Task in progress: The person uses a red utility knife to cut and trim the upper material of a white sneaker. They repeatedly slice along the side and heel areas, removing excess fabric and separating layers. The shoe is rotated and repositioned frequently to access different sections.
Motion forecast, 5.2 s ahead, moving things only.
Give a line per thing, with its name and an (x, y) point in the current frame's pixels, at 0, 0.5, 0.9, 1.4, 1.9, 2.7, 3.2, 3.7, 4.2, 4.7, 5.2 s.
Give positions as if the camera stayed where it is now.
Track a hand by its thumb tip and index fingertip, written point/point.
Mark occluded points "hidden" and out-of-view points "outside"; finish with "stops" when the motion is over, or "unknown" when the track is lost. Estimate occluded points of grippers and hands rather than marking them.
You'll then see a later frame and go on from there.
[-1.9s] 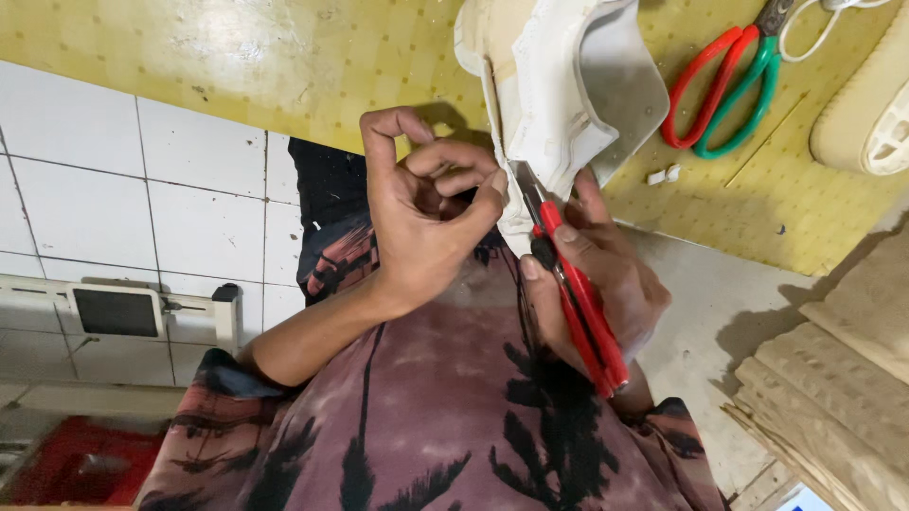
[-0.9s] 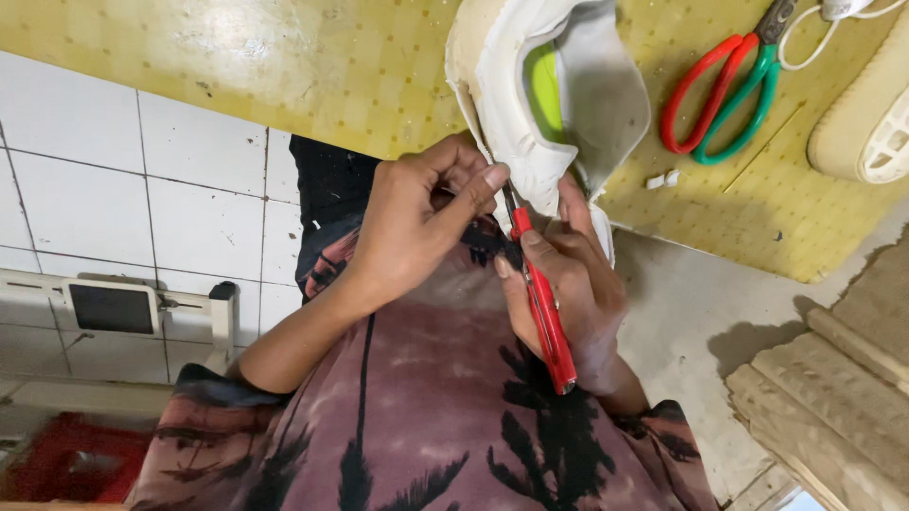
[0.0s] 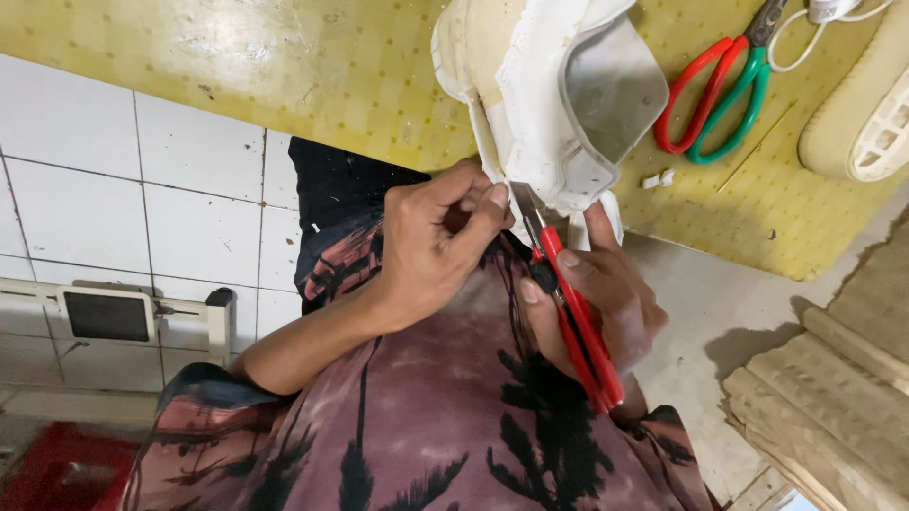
white sneaker with lime insole: (543, 99) (547, 101) (559, 100) (550, 96) (531, 106) (528, 112) (527, 111) (519, 109) (520, 113) (522, 103) (523, 92)
red utility knife: (571, 304) (562, 299) (580, 300) (564, 263) (691, 299) (655, 23) (645, 25) stops
thin wooden stick: (756, 148) (756, 148) (756, 148) (756, 148) (756, 148) (756, 148) (764, 137) (770, 130) (766, 205) (511, 265) (529, 188)
left hand: (502, 195)/(490, 228) (505, 197)/(488, 228) (505, 194)/(486, 227) (478, 183)/(480, 198) (468, 177)/(440, 201) (455, 186)/(442, 198) (463, 187)/(451, 192) (457, 183)/(448, 192) (456, 182)/(447, 195) (463, 181)/(456, 191) (461, 177)/(456, 192)
right hand: (535, 288)/(562, 271) (525, 285)/(554, 272) (540, 281)/(569, 257) (527, 251)/(555, 224) (672, 304)/(705, 271) (677, 68)/(653, 26) (696, 106)/(688, 60) (773, 168)/(767, 157) (796, 187)/(793, 190) (492, 298)/(480, 263) (525, 191)/(499, 186)

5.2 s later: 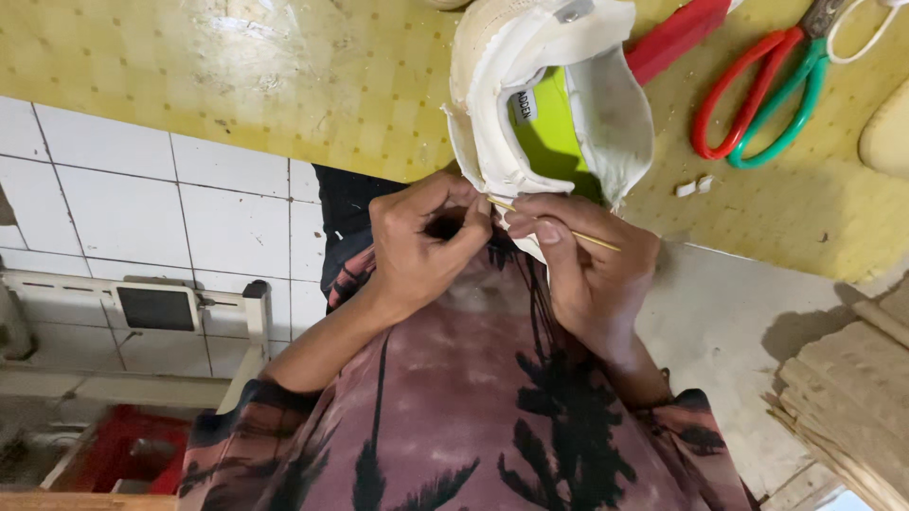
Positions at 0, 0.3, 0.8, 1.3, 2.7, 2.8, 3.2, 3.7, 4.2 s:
white sneaker with lime insole: (547, 111) (545, 111) (547, 110) (546, 108) (544, 108) (542, 107) (545, 117) (549, 134) (547, 120)
thin wooden stick: (554, 224) (553, 221) (554, 222) (554, 215) (554, 215) (551, 216) (589, 239) (556, 224) (525, 210)
left hand: (482, 202)/(478, 217) (484, 201)/(479, 219) (484, 199)/(479, 220) (485, 202)/(480, 219) (486, 200)/(482, 219) (486, 202)/(481, 221) (485, 203)/(483, 218) (465, 200)/(482, 194) (476, 206)/(494, 193)
right hand: (550, 225)/(522, 216) (549, 216)/(521, 212) (548, 212)/(517, 214) (549, 206)/(522, 207) (549, 202)/(521, 210) (545, 205)/(519, 214) (599, 228)/(552, 229) (544, 284)/(549, 267) (521, 197)/(516, 197)

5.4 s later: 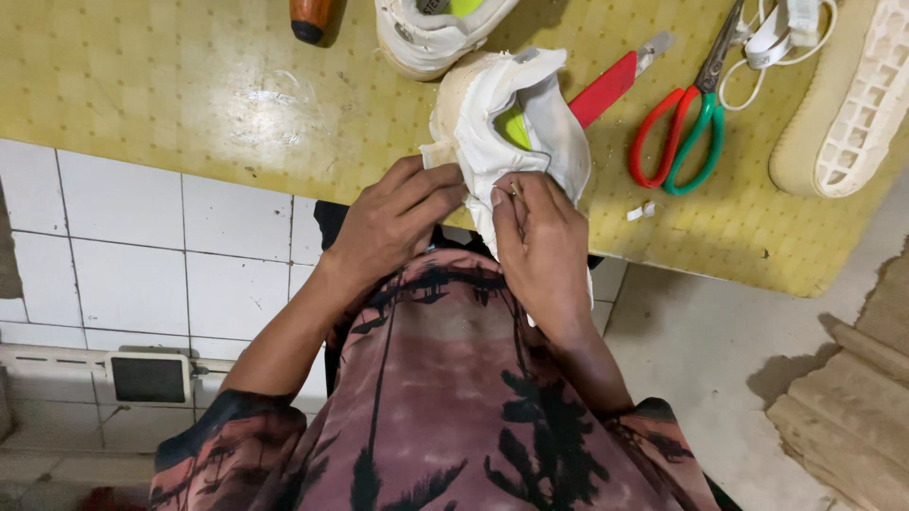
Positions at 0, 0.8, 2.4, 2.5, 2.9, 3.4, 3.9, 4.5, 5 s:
white sneaker with lime insole: (508, 142) (514, 184) (499, 183) (500, 177) (498, 163) stops
red utility knife: (612, 84) (612, 84) (686, 371) (602, 342) (562, 306) (564, 301) (558, 302) (562, 297) (567, 301)
thin wooden stick: (514, 190) (720, 211) (697, 209) stops
left hand: (447, 214)/(469, 202) (471, 211)/(465, 225) (455, 230)/(458, 235) (462, 227)/(458, 234) stops
right hand: (505, 197)/(501, 201) (714, 232)/(710, 202) (649, 337)/(624, 366) (563, 345)/(583, 329) (512, 309)/(523, 276) (510, 299)/(523, 268) (505, 299)/(513, 268) (506, 298)/(515, 265) (515, 299)/(524, 264)

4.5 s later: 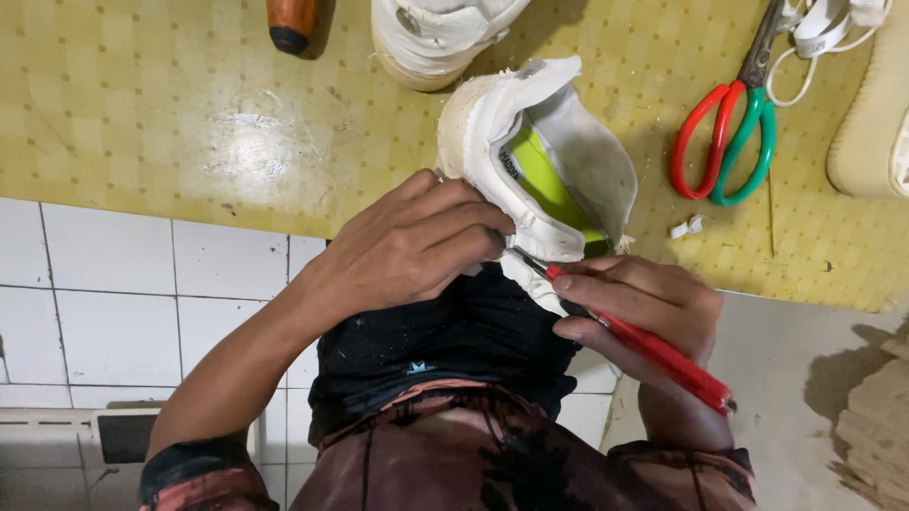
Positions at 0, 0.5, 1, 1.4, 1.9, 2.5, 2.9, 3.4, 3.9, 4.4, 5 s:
white sneaker with lime insole: (535, 170) (538, 169) (537, 172) (538, 169) (538, 167) (542, 164) (541, 164) (542, 162) (547, 159) stops
red utility knife: (628, 332) (635, 338) (647, 330) (638, 334) (625, 337) (640, 328) (635, 324) (636, 319) (638, 316) (638, 308) (644, 310)
left hand: (494, 242)/(491, 257) (495, 245)/(492, 259) (494, 247)/(496, 259) (498, 252)/(498, 258) (499, 253)/(494, 257) (503, 258)/(496, 257) (504, 257)/(498, 253) (498, 249)/(499, 253) (506, 244)/(500, 244) (494, 240)/(500, 246) (495, 239)/(503, 245)
right hand: (557, 337)/(564, 295) (568, 337)/(575, 292) (574, 334)/(572, 290) (567, 341)/(569, 292) (549, 341)/(555, 298) (568, 335)/(563, 292) (561, 333)/(560, 288) (566, 330)/(560, 290) (559, 324)/(563, 278) (563, 316)/(561, 276) (568, 309)/(563, 277)

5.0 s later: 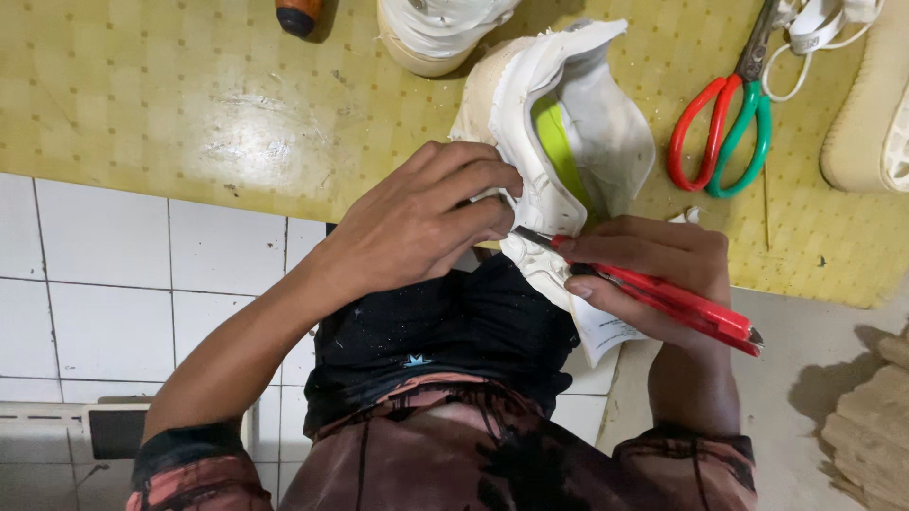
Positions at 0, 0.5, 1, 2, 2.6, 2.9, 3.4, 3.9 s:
red utility knife: (642, 288) (648, 283) (646, 298) (646, 299) (647, 299) (639, 305) (627, 326) (629, 325)
left hand: (496, 224)/(503, 229) (485, 218)/(500, 232) (512, 231)/(504, 238) (515, 240)/(506, 242) (511, 235)/(505, 242) (507, 232)/(503, 244) (518, 246)/(508, 250) (512, 245)/(503, 253)
right hand: (567, 292)/(563, 261) (567, 293)/(565, 262) (572, 306)/(571, 264) (576, 308)/(576, 268) (576, 296)/(574, 267) (570, 301)/(571, 270) (558, 313)/(568, 284) (563, 308)/(577, 280)

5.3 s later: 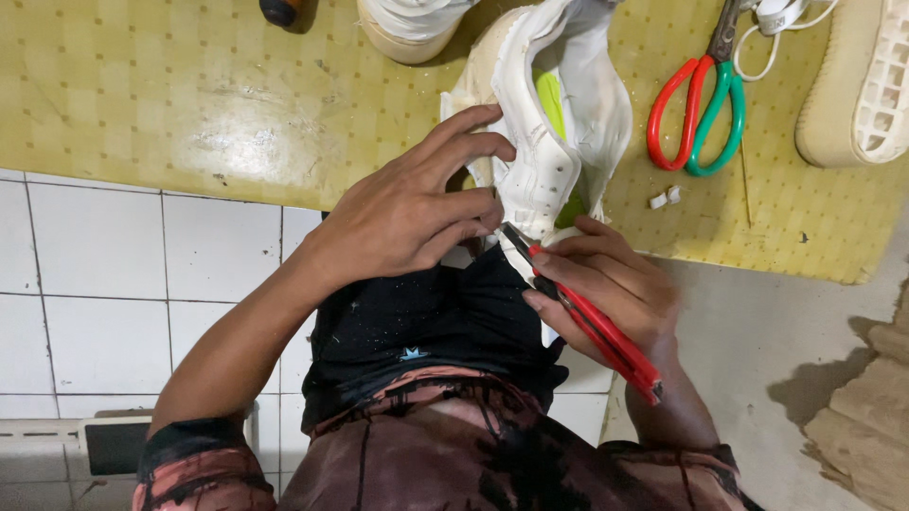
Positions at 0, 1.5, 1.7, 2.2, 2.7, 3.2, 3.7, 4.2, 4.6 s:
white sneaker with lime insole: (541, 128) (546, 131) (544, 128) (575, 120) (584, 120) (591, 123) (597, 129) (621, 116) (622, 119)
red utility knife: (585, 314) (572, 333) (582, 378) (664, 353) (650, 340) (648, 330) (657, 318) (662, 309) (659, 310)
left hand: (496, 222)/(481, 233) (489, 229)/(483, 233) (494, 228)/(487, 228) (555, 235)/(561, 238) (564, 227)/(567, 243) (564, 232)/(567, 247) (572, 235)/(572, 247) (590, 222)/(591, 234) (592, 222)/(593, 230)
right hand: (526, 295)/(538, 271) (519, 301)/(537, 285) (534, 342)/(562, 324) (615, 342)/(653, 310) (613, 340)/(634, 305) (604, 325)/(621, 296) (622, 324)/(633, 285) (637, 316)/(645, 269) (627, 314)/(640, 273)

